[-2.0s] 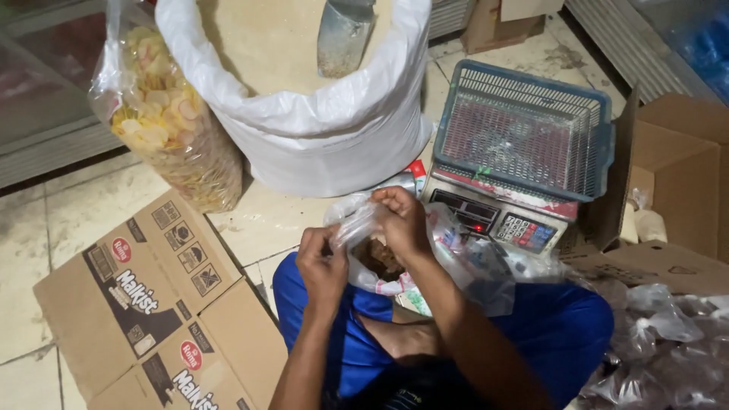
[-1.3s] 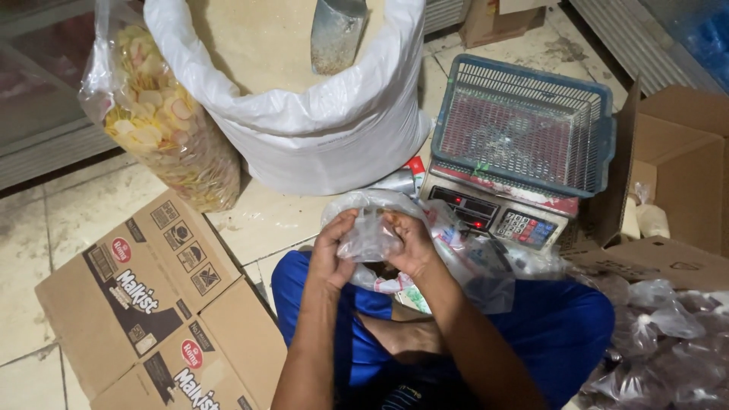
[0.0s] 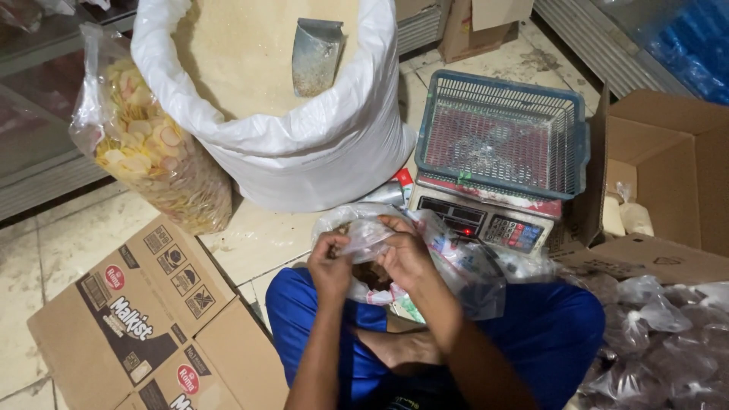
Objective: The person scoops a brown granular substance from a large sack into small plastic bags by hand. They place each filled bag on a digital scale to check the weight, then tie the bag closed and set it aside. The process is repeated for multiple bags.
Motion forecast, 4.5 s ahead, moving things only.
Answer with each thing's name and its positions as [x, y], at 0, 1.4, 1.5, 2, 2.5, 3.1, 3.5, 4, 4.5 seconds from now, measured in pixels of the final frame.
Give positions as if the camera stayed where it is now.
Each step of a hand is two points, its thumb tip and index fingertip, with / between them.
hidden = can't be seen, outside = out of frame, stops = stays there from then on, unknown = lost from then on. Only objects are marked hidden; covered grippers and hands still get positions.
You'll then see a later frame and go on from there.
small clear plastic bag: [364, 239] [368, 261] [369, 267] [362, 260] [379, 245] [387, 248] [381, 259] [384, 255] [383, 262]
left hand: [352, 247]/[346, 240] [368, 286]/[362, 266] [368, 293]/[366, 274] [364, 274]/[335, 255] [356, 263]/[356, 263] [371, 239]/[370, 238] [365, 250]/[369, 250] [384, 266]/[371, 257] [377, 263]/[367, 273]
right hand: [381, 238]/[379, 218] [379, 266]/[386, 232] [370, 291]/[382, 243] [382, 270]/[373, 265] [403, 247]/[406, 240] [398, 242]/[394, 239] [399, 241]/[399, 244] [407, 247]/[400, 243] [415, 261]/[414, 260]

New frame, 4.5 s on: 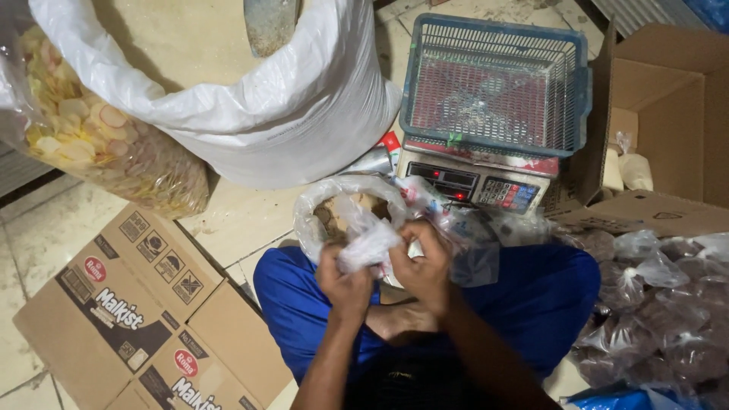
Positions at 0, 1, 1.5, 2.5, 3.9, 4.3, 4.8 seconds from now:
small clear plastic bag: [367, 243] [355, 225] [363, 237] [271, 286] [309, 232] [327, 212] [341, 194]
brown sugar chunk: hidden hidden hidden hidden [339, 225] [351, 205] [341, 204]
left hand: [362, 243]/[352, 255] [348, 250]/[335, 234] [326, 225]/[360, 213] [235, 286]/[255, 261] [266, 219]/[286, 213] [298, 207]/[308, 207] [355, 190]/[324, 183]
right hand: [401, 239]/[400, 239] [375, 229]/[379, 199] [362, 229]/[357, 206] [279, 301]/[285, 307] [336, 245]/[342, 221] [345, 212]/[347, 224] [359, 214]/[360, 212]

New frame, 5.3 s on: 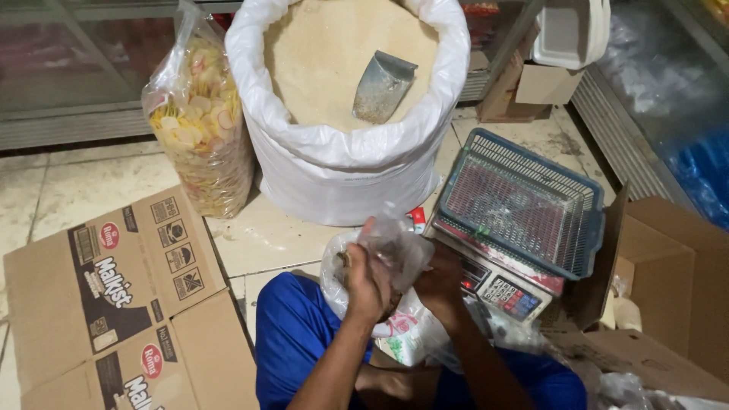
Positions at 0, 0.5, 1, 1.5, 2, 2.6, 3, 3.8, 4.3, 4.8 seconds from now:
small clear plastic bag: [394, 248] [361, 253] [267, 284] [261, 296] [278, 301] [353, 267] [374, 264] [387, 254] stops
round brown sugar chunk: hidden hidden hidden hidden hidden [384, 279] [400, 271] [381, 255] [388, 248] [387, 253]
left hand: [348, 238]/[373, 216] [318, 236]/[361, 223] [227, 263]/[264, 257] [231, 270]/[263, 270] [251, 272]/[274, 273] [330, 251]/[344, 252] [383, 288]/[361, 260] [413, 284]/[385, 238] [355, 255]/[381, 231] [354, 250]/[376, 221]
right hand: [396, 263]/[401, 257] [372, 263]/[375, 263] [369, 265]/[359, 261] [337, 279]/[339, 276] [359, 304]/[364, 313] [380, 288]/[391, 267] [397, 276]/[405, 266] [404, 259]/[408, 254] [412, 254]/[415, 256] [413, 262]/[416, 260]

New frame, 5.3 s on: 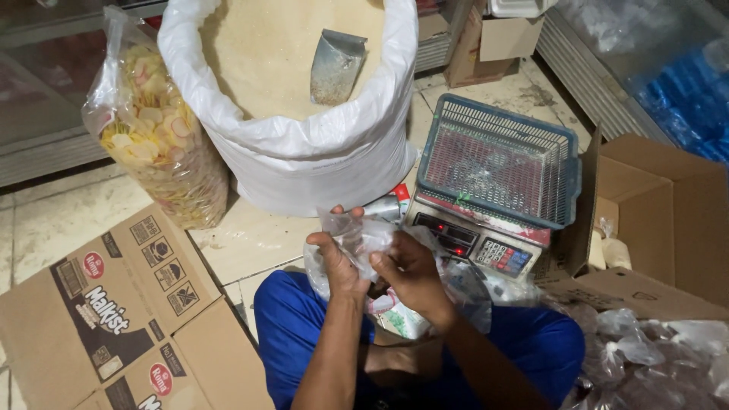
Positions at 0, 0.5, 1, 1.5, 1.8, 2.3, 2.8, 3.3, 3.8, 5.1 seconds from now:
small clear plastic bag: [360, 240] [349, 244] [352, 252] [355, 249] [353, 257] [338, 265] [335, 257] [273, 305] [326, 262] [288, 291]
small brown sugar chunk: hidden hidden hidden hidden hidden hidden hidden hidden [372, 252] [288, 290]
left hand: [312, 238]/[340, 207] [301, 238]/[333, 207] [301, 222]/[347, 215] [321, 227]/[346, 223] [326, 237]/[347, 221] [318, 226]/[346, 233] [304, 235]/[329, 234] [239, 284]/[265, 277] [302, 247]/[317, 242] [264, 276]/[277, 272]
right hand: [378, 250]/[378, 247] [371, 261]/[367, 249] [371, 249]/[371, 244] [365, 262]/[369, 225] [371, 246]/[351, 237] [343, 257]/[326, 252] [355, 251]/[336, 224] [375, 275]/[377, 280] [377, 261]/[376, 250] [364, 270]/[372, 267]

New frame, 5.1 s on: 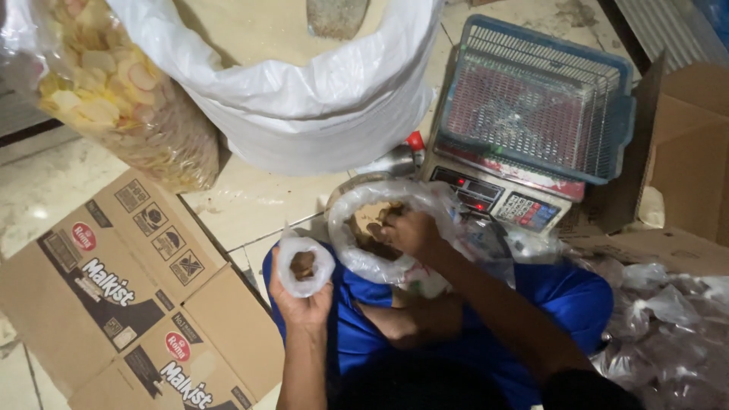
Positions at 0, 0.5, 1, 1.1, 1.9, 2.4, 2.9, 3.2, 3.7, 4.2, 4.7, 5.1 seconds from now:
small clear plastic bag: [303, 265] [298, 265] [310, 264] [310, 264] [297, 264] [309, 265] [299, 272] [298, 270] [303, 268] [295, 276] [293, 277] [325, 260]
small brown sugar chunk: [303, 264] [298, 264] [310, 263] [309, 264] [297, 263] [308, 265] [297, 272] [298, 270] [303, 268] [294, 275] [293, 277] [325, 260]
left hand: [275, 250]/[290, 245] [272, 250]/[285, 245] [284, 244]/[299, 239] [283, 244]/[298, 239] [270, 248]/[287, 243] [285, 247]/[299, 242] [274, 256]/[290, 251] [274, 256]/[289, 249] [279, 253]/[294, 243] [272, 261]/[286, 249] [269, 264]/[286, 252] [300, 243]/[314, 236]
right hand: [381, 233]/[389, 229] [370, 225]/[386, 237] [384, 249]/[387, 244] [388, 247]/[389, 243] [384, 231]/[385, 227] [396, 254]/[393, 232] [401, 223]/[402, 218] [393, 237]/[392, 230] [374, 256]/[359, 230] [362, 258]/[341, 232] [389, 244]/[376, 213] [371, 259]/[369, 237]

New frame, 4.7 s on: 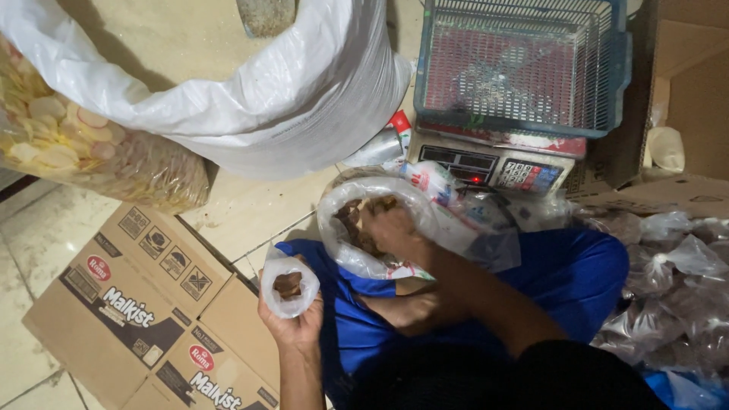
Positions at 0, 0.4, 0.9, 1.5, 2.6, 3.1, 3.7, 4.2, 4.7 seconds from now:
small clear plastic bag: [288, 285] [317, 263] [340, 223] [345, 223] [384, 234] [381, 237] [383, 229] [338, 233] [292, 261]
small brown sugar chunk: [288, 285] [317, 263] hidden hidden hidden hidden hidden hidden hidden
brown sugar chunk: hidden [373, 230] [382, 226] [375, 225] hidden hidden hidden hidden [292, 259]
left hand: [261, 275]/[277, 261] [289, 250]/[302, 241] [310, 221]/[310, 223] [316, 218]/[312, 220] [360, 215]/[380, 210] [373, 247]/[370, 202] [366, 237]/[356, 196] [305, 233]/[332, 199] [248, 258]/[274, 236]
right hand: [385, 234]/[367, 205] [364, 254]/[360, 232] [388, 225]/[373, 214] [377, 229]/[376, 214] [382, 242]/[389, 236] [396, 223]/[381, 210] [395, 230]/[389, 202] [354, 231]/[329, 210] [383, 232]/[385, 236]

